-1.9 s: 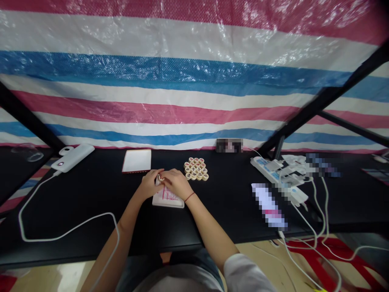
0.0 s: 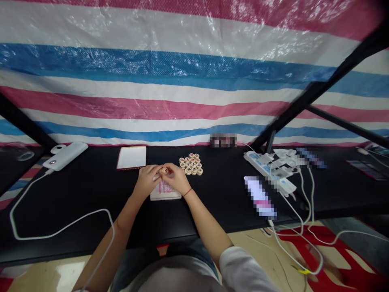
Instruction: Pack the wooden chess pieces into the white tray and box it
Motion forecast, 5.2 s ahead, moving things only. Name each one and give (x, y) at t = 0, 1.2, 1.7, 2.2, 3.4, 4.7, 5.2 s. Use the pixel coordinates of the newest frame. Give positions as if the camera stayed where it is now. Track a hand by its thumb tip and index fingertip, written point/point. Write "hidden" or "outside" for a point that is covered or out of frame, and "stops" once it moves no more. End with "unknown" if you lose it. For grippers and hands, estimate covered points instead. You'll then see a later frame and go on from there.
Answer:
round wooden chess piece: (191, 156) (191, 156) (191, 153) (190, 151) (173, 158) (166, 177) (168, 169)
left hand: (160, 175)/(162, 168) (161, 178)/(165, 169) (162, 177)/(166, 171) (161, 177)/(165, 172) (162, 166)/(163, 157) (166, 178)/(167, 179) (166, 177)/(167, 170)
right hand: (163, 173)/(161, 168) (167, 177)/(161, 176) (187, 151)/(187, 149) (188, 157)/(189, 154) (172, 156)/(173, 155) (175, 160)/(175, 159) (172, 171)/(166, 167)

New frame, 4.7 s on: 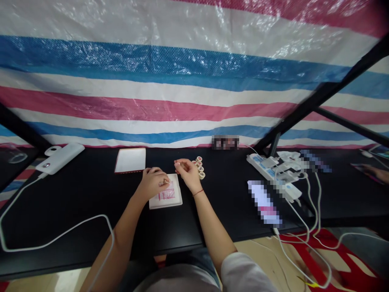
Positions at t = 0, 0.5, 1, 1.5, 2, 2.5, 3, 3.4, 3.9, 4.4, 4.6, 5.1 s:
round wooden chess piece: (166, 181) (169, 173) (167, 179) stops
round wooden chess piece: (199, 159) (199, 159) (199, 159) (199, 159) (200, 153) (197, 148) (170, 170) (168, 172) (172, 179) stops
round wooden chess piece: (183, 163) (183, 163) (183, 163) (183, 163) (183, 163) (183, 163) (183, 163) (183, 163) (183, 163) (183, 163) (183, 163) (176, 168)
left hand: (166, 183)/(167, 183) (166, 181)/(168, 174) (161, 183)/(167, 175) (162, 180)/(167, 176) (162, 183)/(167, 176) (164, 175)/(165, 164) (169, 175)/(171, 169) (168, 175)/(167, 176) (172, 182)/(175, 180) (165, 182)/(167, 173) (165, 182)/(167, 173) (158, 172)/(161, 166)
right hand: (176, 164)/(176, 163) (172, 175)/(166, 171) (170, 183)/(168, 182) (167, 182)/(166, 179) (198, 153)/(198, 150) (190, 153)/(192, 148) (169, 172)/(173, 164) (184, 162)/(185, 162) (180, 165)/(181, 163) (175, 181)/(171, 178) (176, 181)/(172, 180) (180, 163)/(179, 158)

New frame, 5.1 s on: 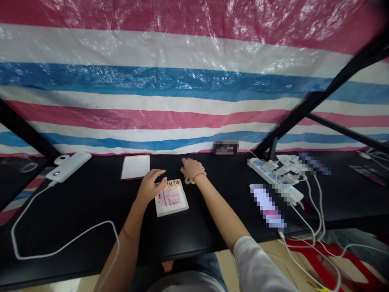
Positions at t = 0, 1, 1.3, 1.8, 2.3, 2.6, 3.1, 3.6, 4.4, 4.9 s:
round wooden chess piece: (180, 173) (165, 183) (160, 186) (169, 183) (160, 194) stops
left hand: (164, 177)/(166, 171) (160, 187)/(163, 182) (159, 190)/(159, 188) (159, 198)/(161, 197) (152, 189)/(155, 185) (152, 189)/(155, 184) (153, 190)/(155, 184) (157, 193)/(156, 183) (152, 190)/(155, 183) (154, 188)/(154, 180)
right hand: (183, 168)/(183, 164) (166, 183)/(168, 178) (174, 175)/(175, 172) (168, 187)/(168, 181) (162, 199)/(155, 193) (163, 198)/(159, 198) (163, 197)/(161, 197) (165, 197)/(164, 195) (161, 197)/(158, 191) (185, 168)/(186, 166)

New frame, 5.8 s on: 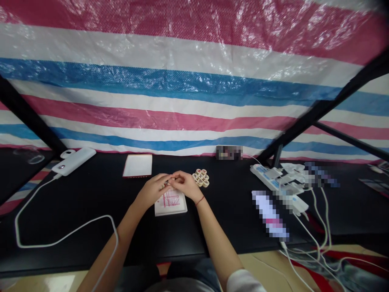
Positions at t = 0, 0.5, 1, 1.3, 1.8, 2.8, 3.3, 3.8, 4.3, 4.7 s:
white square tray: (170, 199) (170, 199) (170, 199) (169, 199) (169, 199) (171, 189) stops
round wooden chess piece: (170, 180) (164, 189) (172, 184) (166, 192) (164, 192) (167, 183) hidden hidden hidden hidden
round wooden chess piece: (199, 171) (199, 171) (199, 171) (199, 171) (199, 171) (198, 166) (177, 174) (172, 181) (181, 177) (176, 184)
left hand: (169, 185)/(173, 177) (164, 191)/(166, 189) (166, 195)/(169, 184) (165, 198)/(170, 180) (165, 197)/(169, 178) (168, 187)/(171, 172) (173, 180)/(177, 172) (173, 182)/(172, 183) (175, 187)/(174, 186) (172, 186)/(175, 175)
right hand: (168, 183)/(170, 179) (176, 176)/(177, 175) (173, 188)/(170, 182) (169, 196)/(164, 195) (169, 194)/(166, 193) (197, 171)/(196, 168) (175, 177)/(174, 169) (183, 172)/(183, 169) (182, 178)/(181, 173) (177, 187)/(173, 183)

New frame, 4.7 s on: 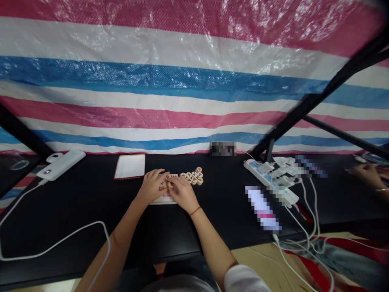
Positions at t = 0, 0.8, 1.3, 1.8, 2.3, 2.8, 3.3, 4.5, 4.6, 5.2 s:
round wooden chess piece: (199, 170) (199, 170) (198, 168) (197, 166) (177, 169) (171, 173) (174, 179) (177, 181) stops
left hand: (166, 186)/(169, 175) (165, 187)/(169, 177) (167, 187)/(170, 177) (171, 183)/(173, 173) (175, 174)/(179, 167) (172, 173)/(173, 170) (175, 180)/(175, 180) (171, 187)/(173, 173) (169, 188)/(171, 172) (169, 186)/(170, 172)
right hand: (171, 187)/(166, 183) (171, 187)/(167, 184) (191, 170)/(188, 169) (196, 169)/(196, 167) (176, 170)/(177, 168) (183, 167)/(183, 168) (189, 166)/(188, 167) (178, 185)/(174, 180) (178, 186)/(173, 182) (178, 186)/(174, 184)

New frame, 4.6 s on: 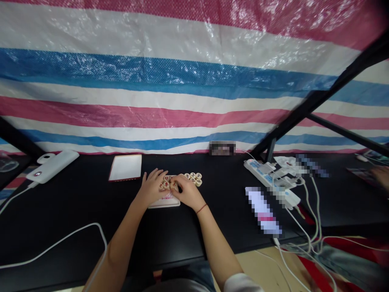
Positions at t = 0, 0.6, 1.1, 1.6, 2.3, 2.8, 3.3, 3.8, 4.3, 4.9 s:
round wooden chess piece: (180, 177) (180, 177) (180, 177) (178, 174) (173, 173) (162, 176) (163, 178) (153, 190) (151, 188) (150, 188)
left hand: (166, 189)/(168, 173) (166, 188)/(167, 173) (166, 185)/(166, 170) (161, 183)/(161, 170) (167, 181)/(166, 164) (148, 183)/(149, 180) (153, 191)/(154, 193) (147, 184)/(150, 185) stops
right hand: (175, 189)/(170, 184) (175, 188)/(171, 186) (182, 174)/(181, 166) (176, 178)/(176, 174) (173, 173)/(173, 169) (160, 178)/(161, 174) (161, 181)/(162, 176) (152, 193)/(153, 188) (156, 193)/(150, 189) (186, 176)/(181, 176)

